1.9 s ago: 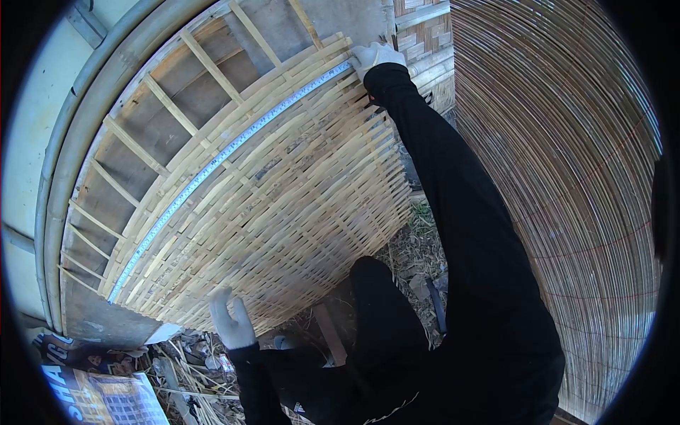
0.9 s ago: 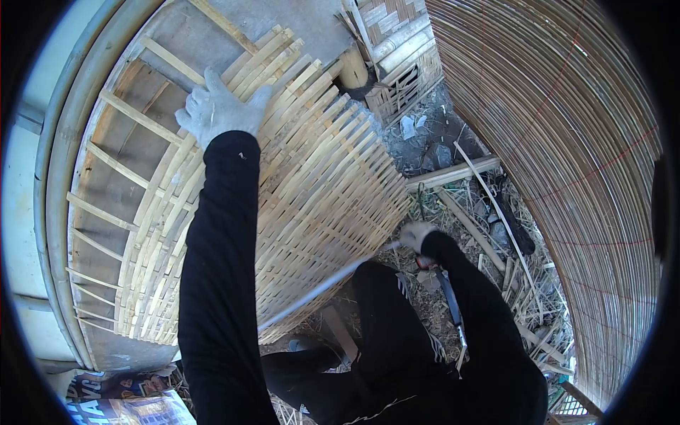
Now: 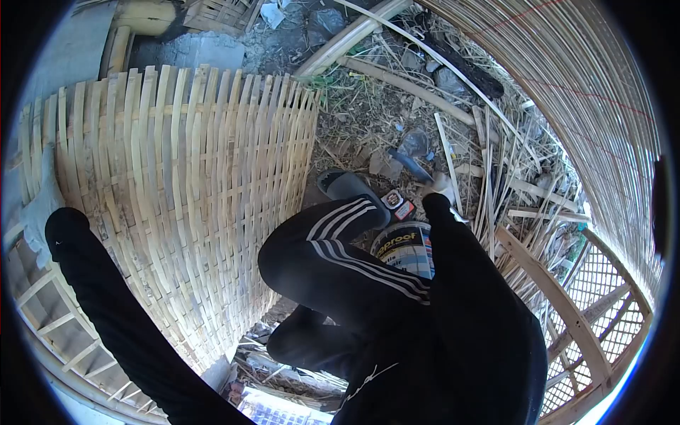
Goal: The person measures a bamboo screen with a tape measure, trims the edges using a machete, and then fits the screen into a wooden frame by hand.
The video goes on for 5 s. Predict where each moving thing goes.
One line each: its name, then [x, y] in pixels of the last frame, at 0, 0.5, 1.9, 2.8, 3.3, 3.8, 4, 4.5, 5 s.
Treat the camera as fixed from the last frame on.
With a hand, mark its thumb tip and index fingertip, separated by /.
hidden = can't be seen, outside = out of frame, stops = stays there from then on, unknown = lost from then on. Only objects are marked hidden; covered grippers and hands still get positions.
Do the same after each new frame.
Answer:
machete: [422, 175] hidden [359, 160] [80, 120] [159, 85] [137, 113] [121, 109] [56, 66] [50, 85]
woven bamboo screen: [175, 202] [150, 217] [143, 209] [142, 224] [145, 233] [142, 227] stops
left hand: [58, 135]/[22, 193] [45, 159]/[18, 217] unknown
right hand: [426, 180]/[434, 177] [419, 202]/[425, 192] [390, 184]/[393, 183] [95, 101]/[111, 102] [154, 92]/[158, 104] [139, 105]/[148, 117] [126, 106]/[135, 118] [75, 34]/[75, 39] [48, 84]/[53, 85]

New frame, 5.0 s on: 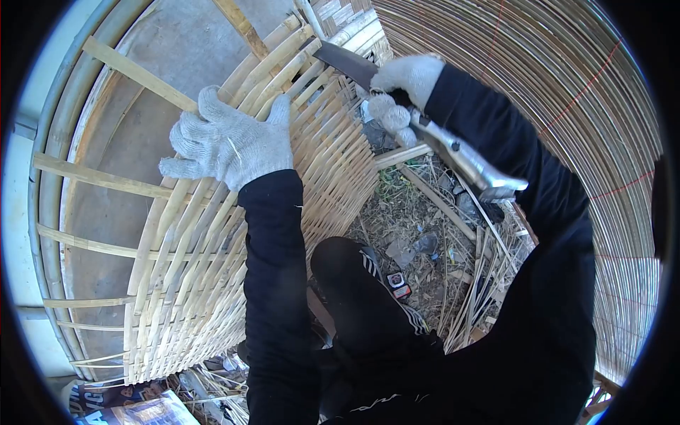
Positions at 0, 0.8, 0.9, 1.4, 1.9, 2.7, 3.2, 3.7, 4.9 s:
machete: [410, 116] [398, 142] [398, 143] [468, 63] [369, 53] [422, 153] [391, 132] [379, 150] [375, 144]
left hand: [278, 102]/[211, 93] [281, 108]/[222, 95] [279, 108]/[223, 97] [268, 111]/[212, 98] [264, 110]/[208, 98] [266, 113]/[208, 99] [264, 114]/[205, 99] [262, 114]/[210, 100] [255, 120]/[207, 99]
right hand: [377, 90]/[367, 89] [373, 116]/[357, 110] [373, 120]/[352, 110] [428, 22]/[442, 32] [314, 25]/[318, 42] [399, 113]/[396, 120] [356, 101]/[348, 109] [332, 117]/[330, 119] [357, 118]/[345, 111]

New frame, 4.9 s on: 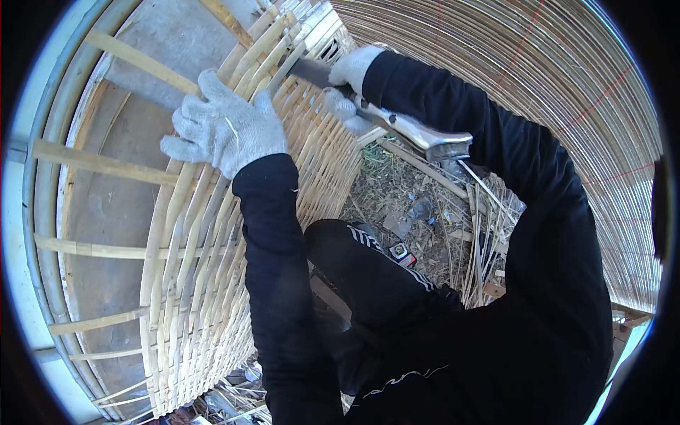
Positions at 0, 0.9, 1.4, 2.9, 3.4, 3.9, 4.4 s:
tape measure: [402, 255] [402, 255] hidden [366, 340] [372, 351] [386, 355] [414, 340]
machete: [368, 108] [423, 227] stops
woven bamboo screen: [250, 212] [220, 211] [211, 216] [221, 222] stops
left hand: [256, 95]/[209, 77] [236, 120]/[203, 77] [244, 114]/[196, 78] [353, 352]/[353, 345] [388, 364]/[383, 358] [381, 363]/[376, 362] [251, 417]/[248, 413]
right hand: [348, 86]/[335, 82] [428, 233]/[431, 229] [397, 251]/[401, 241] [360, 335]/[361, 325] [371, 356]/[359, 340] [391, 366]/[376, 356] [411, 252]/[402, 247]

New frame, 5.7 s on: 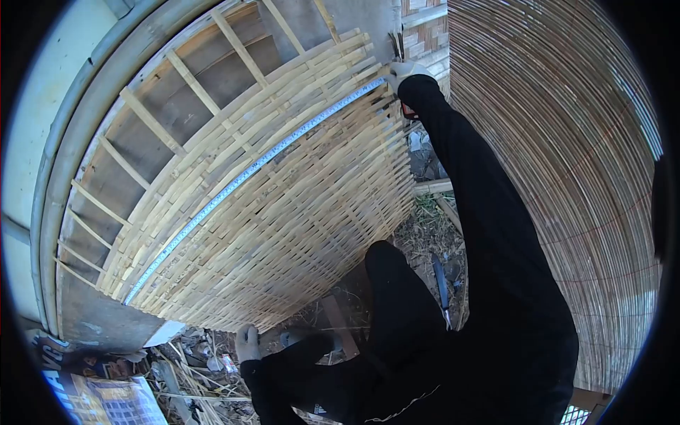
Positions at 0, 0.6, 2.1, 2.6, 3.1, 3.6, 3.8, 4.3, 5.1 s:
tape measure: [409, 109] [398, 108] [443, 235] [386, 264] [399, 280] [432, 205] [430, 210] [434, 221] [440, 238]
left hand: [253, 327]/[254, 327] [253, 355]/[250, 355] [326, 337]/[325, 337] [335, 335]/[333, 334] [340, 332]/[338, 331] [343, 336]/[338, 336] [341, 339]/[337, 341] [302, 341]/[294, 342] [295, 342]/[292, 344]
right hand: [386, 74]/[395, 73] [385, 71]/[391, 71] [402, 233]/[407, 226] [345, 255]/[349, 250] [367, 268]/[372, 262] [424, 193]/[427, 192] [430, 202]/[431, 200] [422, 199]/[423, 198] [431, 226]/[432, 227]

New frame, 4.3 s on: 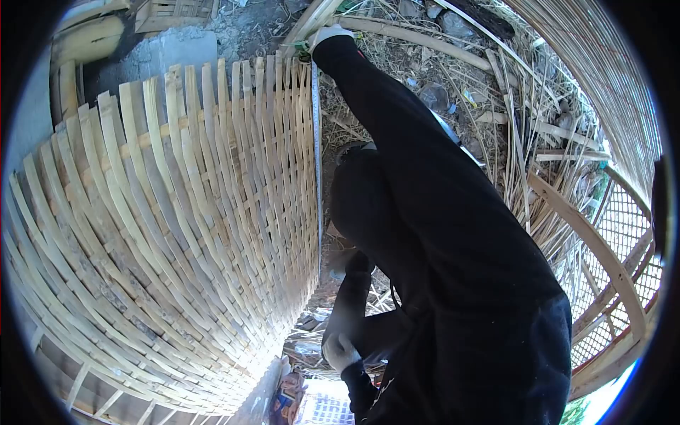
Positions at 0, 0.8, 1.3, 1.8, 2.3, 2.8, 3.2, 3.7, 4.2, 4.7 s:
tape measure: [358, 53] [387, 76] [362, 200] outside outside outside hidden hidden hidden hidden
left hand: [343, 335]/[339, 333] [338, 346]/[338, 345] [351, 359]/[352, 359] [357, 370]/[358, 367] [339, 344]/[338, 338] [332, 369]/[328, 372] [331, 364]/[329, 364] [327, 359]/[325, 356] [328, 349]/[325, 343] [320, 342]/[320, 334]
right hand: [315, 43]/[316, 38] [361, 70]/[362, 67] [296, 225]/[291, 208] outside [312, 413]/[323, 404] outside outside outside unknown

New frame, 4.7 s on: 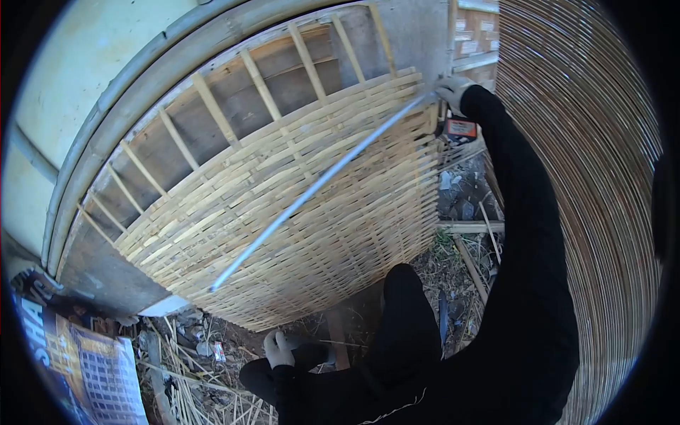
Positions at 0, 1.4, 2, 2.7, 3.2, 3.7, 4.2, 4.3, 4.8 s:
tape measure: [460, 129] [502, 236] [459, 140] [466, 148] [451, 109] [430, 105] [437, 114] [444, 115] [450, 115]
left hand: [279, 331]/[278, 330] [141, 241]/[151, 233] [141, 202]/[156, 183] [135, 209]/[151, 194] [146, 194]/[156, 195] [135, 195]/[144, 199] [125, 214]/[136, 215] [126, 213]/[136, 215] [127, 209]/[138, 213]
right hand: [443, 94]/[440, 91] [470, 153]/[480, 163] [438, 93]/[438, 95] [452, 102]/[456, 105] [424, 72]/[426, 72] [413, 66]/[416, 65] [427, 71]/[427, 71] [433, 74]/[433, 73] [440, 71]/[439, 69]

